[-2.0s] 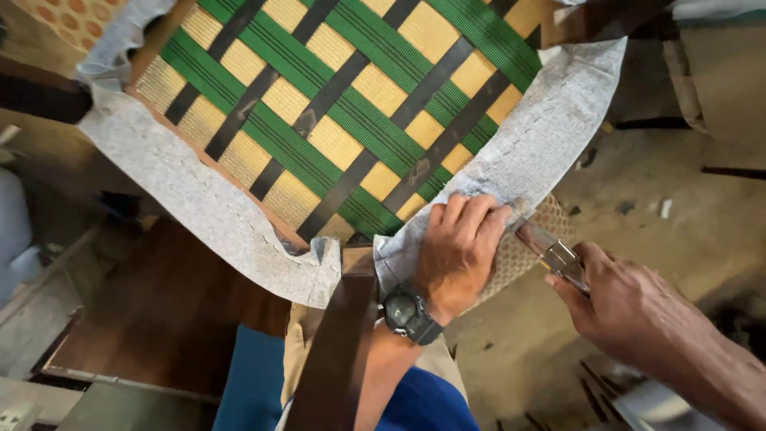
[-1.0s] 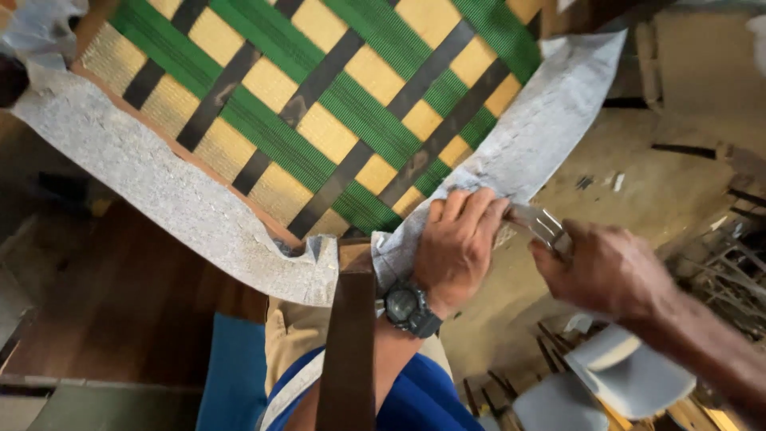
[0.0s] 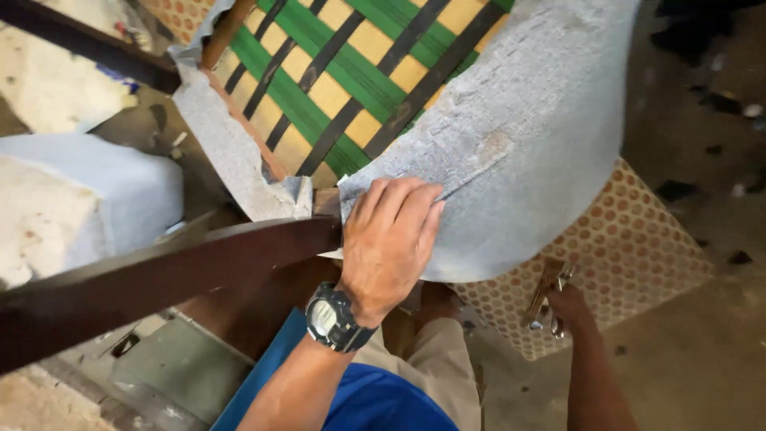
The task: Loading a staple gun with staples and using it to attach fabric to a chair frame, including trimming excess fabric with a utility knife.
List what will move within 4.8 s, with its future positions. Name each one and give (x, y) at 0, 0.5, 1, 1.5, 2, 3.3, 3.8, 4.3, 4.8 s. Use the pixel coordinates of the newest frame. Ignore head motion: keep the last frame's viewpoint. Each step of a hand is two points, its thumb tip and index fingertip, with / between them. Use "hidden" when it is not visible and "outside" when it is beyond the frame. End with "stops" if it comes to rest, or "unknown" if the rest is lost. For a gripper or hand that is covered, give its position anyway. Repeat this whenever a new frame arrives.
metal staple gun: (547, 297) (536, 290) (540, 295) (543, 298) (562, 341) (494, 180) (531, 180) (517, 165) (578, 249)
long gray fabric strip: (467, 174) (489, 169) (490, 168) (494, 165) (480, 160) (216, 287) (225, 293) (230, 293) (224, 308)
left hand: (446, 201)/(439, 189) (470, 206)/(465, 191) (465, 207)/(468, 185) (473, 203)/(475, 187) (458, 199)/(463, 180) (405, 169)/(421, 175) (411, 178)/(415, 195) (417, 183)/(431, 175) (417, 179)/(423, 195)
right hand: (538, 291)/(551, 301) (532, 286)/(538, 296) (530, 289)/(538, 293) (526, 294)/(541, 293) (562, 320)/(561, 333) (483, 210)/(522, 230) (502, 225)/(545, 244) (505, 204)/(553, 219) (554, 282)/(594, 290)

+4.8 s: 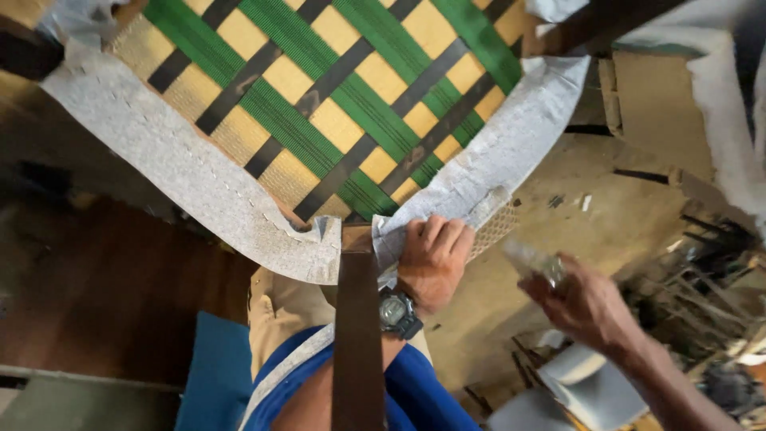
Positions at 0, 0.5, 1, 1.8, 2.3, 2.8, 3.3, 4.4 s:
metal staple gun: (539, 265) (546, 279) (514, 213) (518, 202) (511, 207) (505, 210) (523, 254) (447, 396)
long gray fabric strip: (291, 363) (287, 386) (286, 355) (283, 355) (277, 353) (277, 348) (274, 349) (409, 295)
left hand: (454, 230)/(461, 242) (459, 233)/(469, 240) (451, 231)/(461, 236) (455, 232)/(468, 222) (447, 229)/(457, 230) (441, 230)/(454, 236) (463, 231)/(461, 235) (410, 308)/(399, 312)
right hand: (529, 286)/(547, 287) (533, 281)/(574, 304) (511, 235)/(546, 258) (509, 224)/(560, 243) (499, 230)/(555, 246) (499, 236)/(545, 260) (504, 277)/(527, 272) (441, 407)/(436, 410)

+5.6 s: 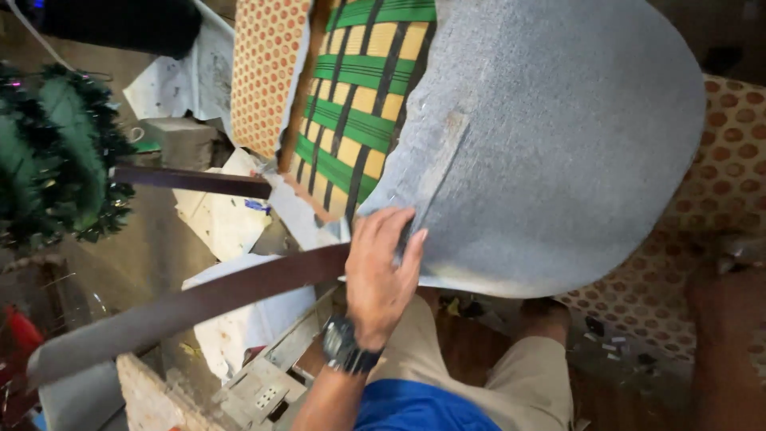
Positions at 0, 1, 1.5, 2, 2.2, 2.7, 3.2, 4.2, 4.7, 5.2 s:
metal staple gun: (740, 254) (719, 272) stops
long gray fabric strip: (429, 186) (386, 278) (382, 275) (390, 219) (403, 217) (401, 221) (407, 217) (416, 220) (417, 220) (410, 223)
right hand: (700, 259)/(726, 268) (365, 283)/(367, 292) (362, 286)/(357, 295) (349, 259)/(361, 271) (394, 231)/(390, 243) (412, 227)/(395, 256) (416, 226)/(402, 263) (415, 226)/(407, 252) (415, 227)/(406, 259) (415, 234)/(403, 257)

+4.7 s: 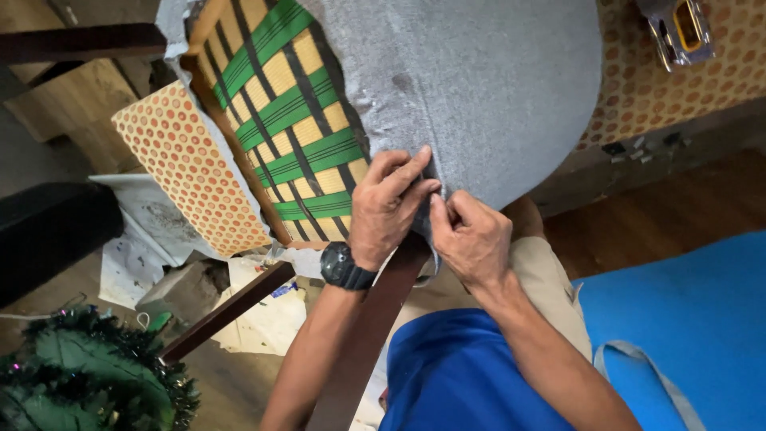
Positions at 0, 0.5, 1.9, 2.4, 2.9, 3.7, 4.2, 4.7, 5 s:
metal staple gun: (681, 31) (681, 31) (676, 25) (689, 59) (706, 102) (411, 195) (408, 194) (426, 184) (432, 189)
long gray fabric strip: (436, 192) (432, 199) (441, 155) (444, 144) (434, 159) (407, 144) (409, 133) stops
left hand: (435, 182)/(427, 150) (434, 191)/(424, 153) (442, 182)/(433, 142) (451, 175)/(440, 134) (436, 181)/(428, 143) (421, 183)/(400, 156) (424, 177)/(404, 151) (421, 181)/(401, 155) (432, 187)/(402, 150)
right hand: (437, 198)/(452, 227) (441, 203)/(447, 228) (666, 49)/(666, 24) unknown

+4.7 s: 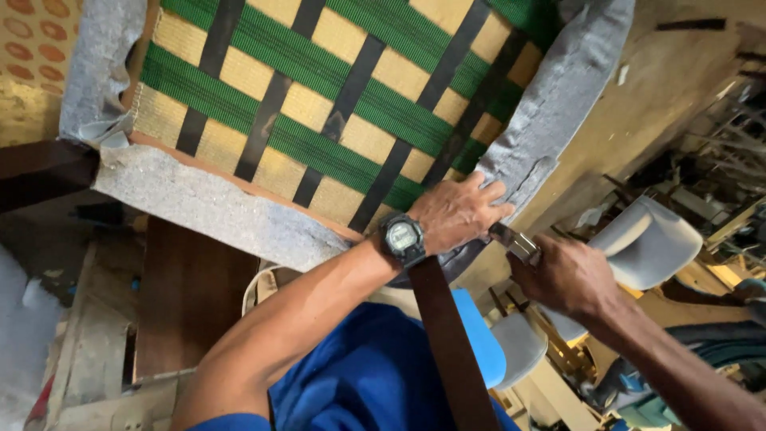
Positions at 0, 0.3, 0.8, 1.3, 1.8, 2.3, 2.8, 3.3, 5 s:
metal staple gun: (516, 243) (533, 255) (541, 235) (536, 225) (540, 234) (542, 229) (535, 226) (536, 294) hidden
long gray fabric strip: (518, 195) (519, 196) (519, 194) (519, 188) (524, 193) (520, 191) (522, 188) (521, 220) (497, 411)
left hand: (485, 228)/(501, 206) (487, 236)/(505, 204) (483, 234)/(504, 201) (486, 229)/(506, 198) (484, 231)/(509, 196) (484, 232)/(505, 199) (486, 230)/(504, 199) (488, 234)/(512, 196) (499, 218)/(487, 220)
right hand: (510, 277)/(539, 271) (531, 284)/(547, 285) (540, 259)/(558, 258) (532, 245)/(560, 251) (540, 260)/(552, 252) (537, 251)/(563, 258) (526, 244)/(562, 257) (539, 310)/(547, 312) unknown

